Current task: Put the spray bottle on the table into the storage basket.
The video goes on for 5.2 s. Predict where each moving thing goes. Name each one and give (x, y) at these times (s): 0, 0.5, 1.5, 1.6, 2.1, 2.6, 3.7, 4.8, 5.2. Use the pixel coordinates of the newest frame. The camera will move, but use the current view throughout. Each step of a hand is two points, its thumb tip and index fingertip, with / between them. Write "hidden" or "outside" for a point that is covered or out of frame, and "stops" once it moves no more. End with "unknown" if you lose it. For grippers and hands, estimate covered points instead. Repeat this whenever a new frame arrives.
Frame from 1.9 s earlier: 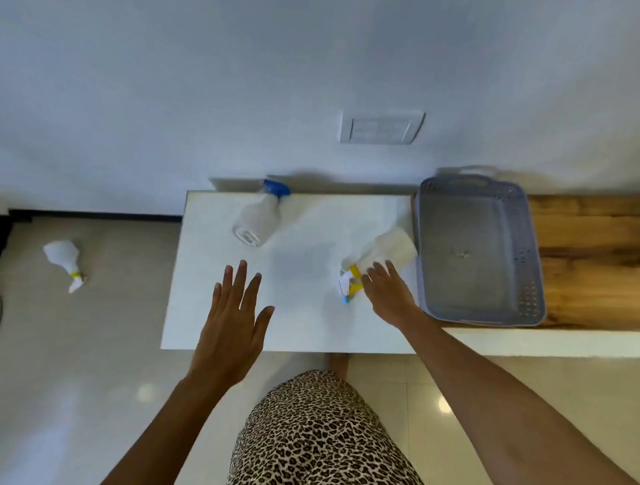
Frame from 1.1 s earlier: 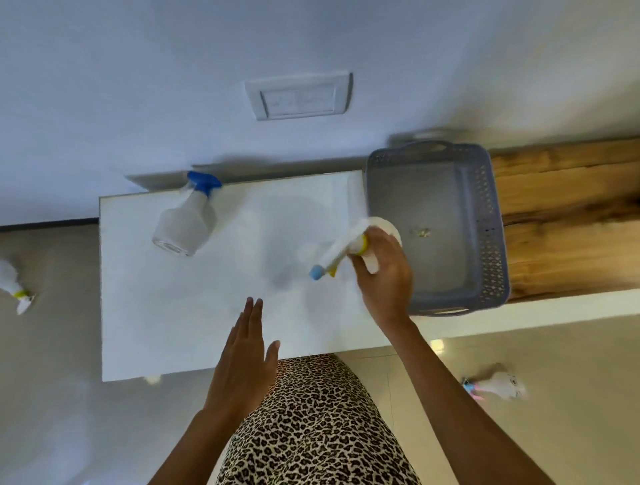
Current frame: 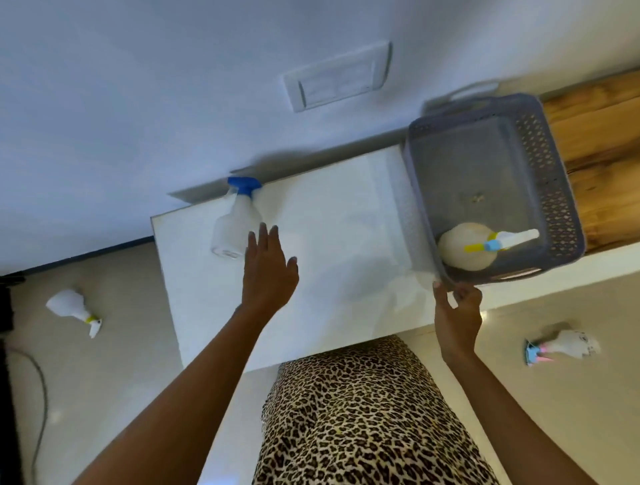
white spray bottle with blue head: (236, 222) (237, 215) (451, 187) (473, 175) (462, 196) stops
white spray bottle with light blue and pink head: (564, 345) (564, 345) (564, 345) (564, 345) (564, 345) (564, 345) (564, 345) (570, 343) (591, 349)
left hand: (287, 252)/(265, 221) (259, 231)/(220, 222) (387, 254)/(365, 201) (391, 254)/(376, 205) (384, 283)/(366, 243) (392, 300)/(376, 258) outside (527, 343)/(527, 325) (524, 344)/(522, 326)
right hand: (429, 283)/(447, 282) (322, 262)/(322, 263) (493, 176)/(494, 152) (519, 172)/(522, 149) (493, 192)/(486, 177) (499, 195)/(498, 156) outside (548, 358)/(545, 350) (569, 347)/(561, 336)

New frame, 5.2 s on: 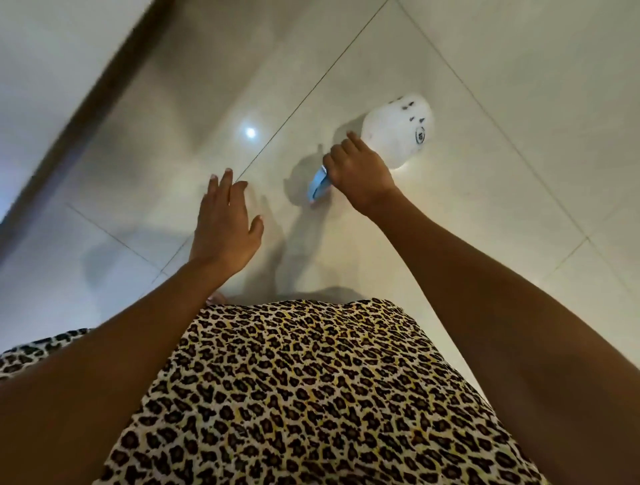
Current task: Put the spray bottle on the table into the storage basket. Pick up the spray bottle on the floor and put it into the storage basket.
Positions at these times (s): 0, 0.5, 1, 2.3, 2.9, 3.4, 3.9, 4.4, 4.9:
white spray bottle with light blue and pink head: (387, 138) (524, 68) hidden hidden hidden hidden hidden hidden hidden

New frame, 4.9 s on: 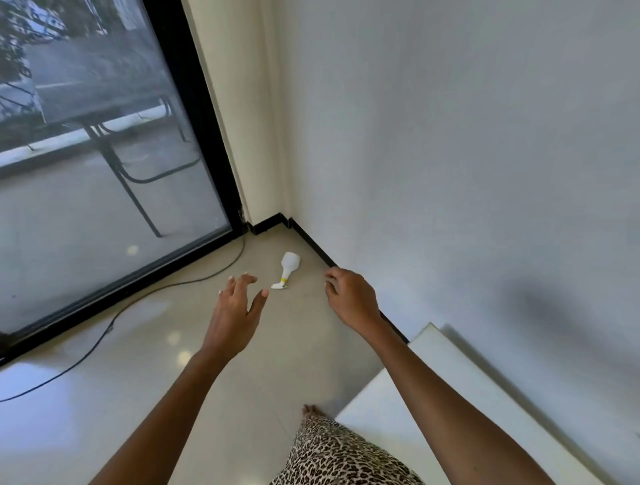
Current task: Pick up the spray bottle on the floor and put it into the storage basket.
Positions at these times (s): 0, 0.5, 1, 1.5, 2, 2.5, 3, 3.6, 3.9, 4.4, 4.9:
white spray bottle with white head and yellow collar: (288, 267) (288, 267) (288, 267) (288, 267) (290, 266) (269, 254) (268, 199) (383, 321) (542, 456) outside outside
left hand: (264, 290)/(256, 281) (234, 214)/(230, 211) (247, 235)/(245, 234) (264, 282)/(260, 279) (263, 288)/(259, 285) (262, 254)/(260, 242) (264, 208)/(267, 201) (387, 293)/(396, 291) (580, 426)/(602, 436) outside outside
right hand: (328, 280)/(326, 273) (284, 220)/(283, 219) (273, 242)/(276, 240) (279, 279)/(285, 282) (282, 281)/(287, 285) (271, 256)/(277, 266) (276, 202)/(278, 215) (391, 306)/(401, 303) (583, 450)/(591, 436) outside outside

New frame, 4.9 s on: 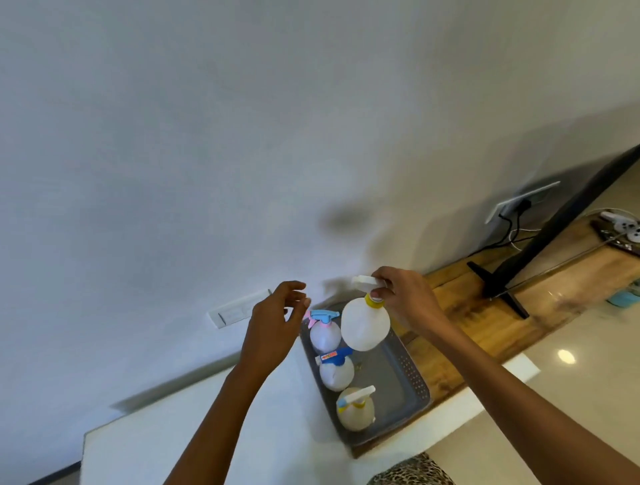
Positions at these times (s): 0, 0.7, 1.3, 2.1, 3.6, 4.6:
left hand: (307, 296)/(305, 283) (331, 309)/(318, 298) (331, 331)/(318, 321) (332, 342)/(318, 331) unknown
right hand: (376, 287)/(374, 280) (377, 298)/(371, 294) (368, 302)/(362, 302) (356, 307)/(347, 292) unknown

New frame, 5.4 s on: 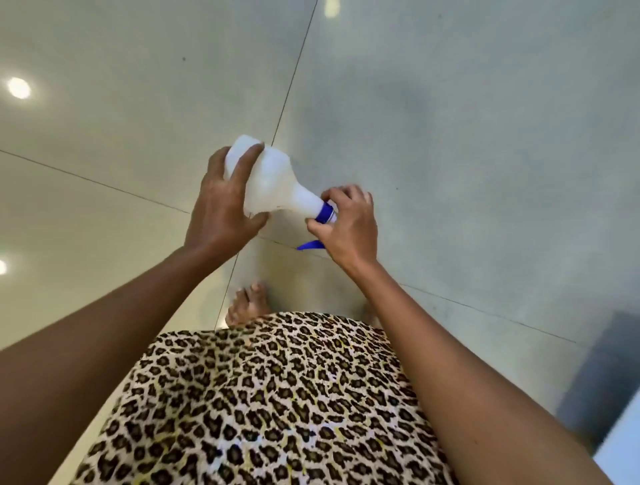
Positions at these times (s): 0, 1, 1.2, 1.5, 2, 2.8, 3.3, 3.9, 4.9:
white spray bottle with dark blue trigger and collar: (275, 186) hidden hidden hidden hidden hidden outside outside outside

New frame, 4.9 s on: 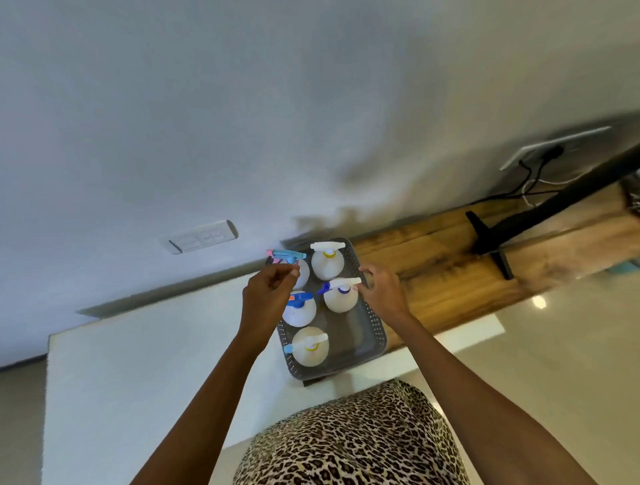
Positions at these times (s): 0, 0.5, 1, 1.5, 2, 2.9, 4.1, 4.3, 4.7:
left hand: (292, 270)/(293, 266) (389, 351)/(394, 347) outside outside outside outside outside outside unknown
right hand: (356, 284)/(360, 267) (432, 378)/(439, 366) outside outside outside outside outside unknown

